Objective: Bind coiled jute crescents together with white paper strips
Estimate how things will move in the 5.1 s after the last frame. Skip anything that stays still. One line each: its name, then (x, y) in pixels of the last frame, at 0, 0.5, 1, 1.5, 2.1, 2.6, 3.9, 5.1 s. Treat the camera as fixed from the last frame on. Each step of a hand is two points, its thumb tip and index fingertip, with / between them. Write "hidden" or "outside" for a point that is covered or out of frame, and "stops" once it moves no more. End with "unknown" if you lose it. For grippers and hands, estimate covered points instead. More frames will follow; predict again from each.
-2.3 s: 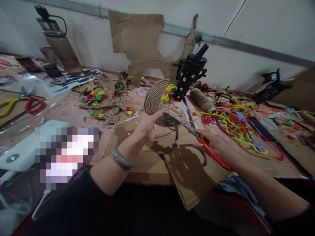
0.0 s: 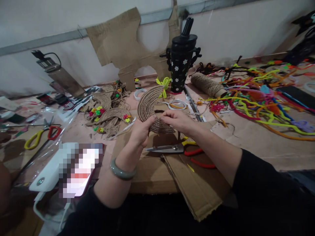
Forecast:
coiled jute crescent: (146, 111) (147, 112) (147, 112) (146, 112) (151, 113) (156, 115) (157, 115) (153, 114)
left hand: (158, 115)/(155, 114) (159, 117)/(155, 115) (157, 116)/(154, 112) (157, 116)/(154, 112) (161, 119)/(159, 116) (167, 123)/(165, 118) (168, 124)/(165, 120) (163, 119)/(161, 116)
right hand: (160, 118)/(161, 122) (159, 120)/(162, 123) (160, 119)/(163, 125) (160, 116)/(167, 124) (161, 115)/(163, 120) (162, 110)/(166, 117) (160, 112)/(164, 117) (160, 114)/(162, 120)

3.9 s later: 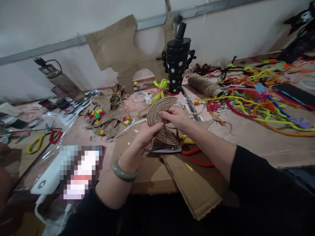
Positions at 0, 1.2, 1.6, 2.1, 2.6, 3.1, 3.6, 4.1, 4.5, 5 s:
coiled jute crescent: (155, 116) (150, 115) (147, 114) (144, 113) (143, 113) (142, 112) (143, 113) (142, 113) (144, 114) (144, 114)
left hand: (165, 124)/(163, 120) (160, 119)/(159, 117) (157, 118)/(155, 117) (154, 116)/(152, 114) (153, 116)/(151, 113) (152, 116)/(150, 113) (153, 116)/(149, 114) (153, 116)/(149, 114) (154, 117)/(152, 116) (153, 117)/(152, 116)
right hand: (157, 113)/(161, 118) (157, 115)/(160, 121) (157, 120)/(161, 124) (157, 119)/(162, 125) (158, 117)/(163, 125) (157, 117)/(163, 125) (158, 120)/(159, 124) (158, 120)/(164, 125) (160, 122)/(161, 125) (160, 122)/(159, 125)

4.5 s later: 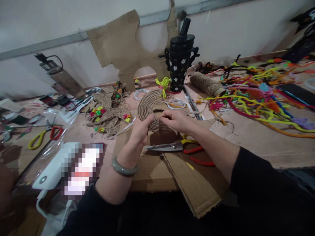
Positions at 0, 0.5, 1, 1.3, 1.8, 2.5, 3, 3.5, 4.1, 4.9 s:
coiled jute crescent: (146, 111) (146, 112) (142, 109) (142, 109) (157, 110) (158, 105) (156, 103) (157, 104) (159, 100) (161, 103)
left hand: (156, 115)/(153, 114) (155, 115)/(154, 114) (151, 113)/(149, 111) (151, 113)/(149, 112) (164, 120)/(162, 117) (165, 121)/(164, 119) (162, 118)/(161, 117) (163, 119)/(162, 119) (157, 117)/(155, 118) (143, 105)/(146, 109)
right hand: (161, 120)/(162, 123) (162, 120)/(160, 123) (159, 121)/(153, 120) (159, 122)/(154, 123) (160, 108)/(166, 116) (162, 104)/(167, 114) (159, 114)/(161, 119) (160, 109)/(164, 114) (183, 88)/(180, 93) (171, 103)/(172, 103)

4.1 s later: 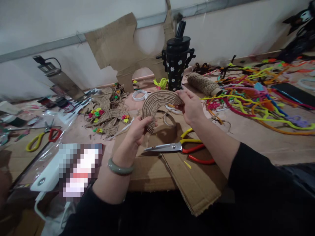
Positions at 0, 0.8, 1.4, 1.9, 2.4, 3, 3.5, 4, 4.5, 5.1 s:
coiled jute crescent: (156, 100) (159, 103) (155, 108) (152, 109) (152, 109) (150, 113) (154, 111) (161, 107) (156, 100) (155, 100)
left hand: (155, 117)/(152, 118) (141, 106)/(144, 109) (143, 107)/(146, 113) (153, 112)/(155, 119) (159, 116)/(156, 124) (142, 108)/(144, 109) (139, 107)/(141, 109) (143, 111)/(145, 113) (138, 107)/(141, 112) (135, 107)/(138, 111)
right hand: (179, 88)/(177, 93) (168, 103)/(169, 103) (162, 111)/(161, 110) (159, 115)/(160, 115) (160, 114)/(161, 114) (157, 118)/(159, 118) (160, 111)/(162, 115) (168, 102)/(167, 104) stops

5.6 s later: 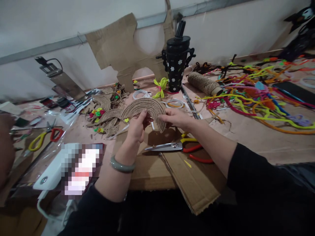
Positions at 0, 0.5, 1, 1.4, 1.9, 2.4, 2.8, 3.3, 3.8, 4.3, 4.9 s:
coiled jute crescent: (149, 106) (153, 108) (154, 109) (156, 110) (157, 111) (157, 111) (157, 111) (158, 111) (158, 110) (158, 106) (157, 105)
left hand: (148, 109)/(148, 115) (155, 113)/(153, 120) (156, 116)/(154, 121) (158, 115)/(156, 120) (159, 117)/(157, 120) (160, 117)/(156, 121) (159, 117)/(156, 121) (161, 117)/(159, 121) (162, 120)/(159, 124) (163, 119)/(161, 122) (162, 118)/(161, 120)

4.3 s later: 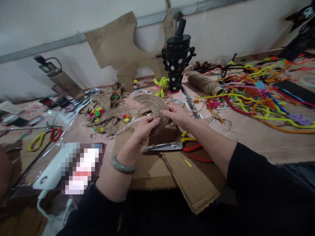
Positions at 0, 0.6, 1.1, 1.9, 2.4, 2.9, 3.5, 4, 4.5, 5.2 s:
coiled jute crescent: (158, 106) (157, 104) (158, 100) (159, 96) (159, 96) (161, 93) (163, 90) (165, 89) (165, 88) (161, 93)
left hand: (163, 119)/(161, 122) (162, 117)/(161, 120) (160, 115)/(159, 120) (160, 115)/(158, 121) (161, 116)/(160, 121) (161, 116)/(158, 122) (161, 115)/(157, 123) stops

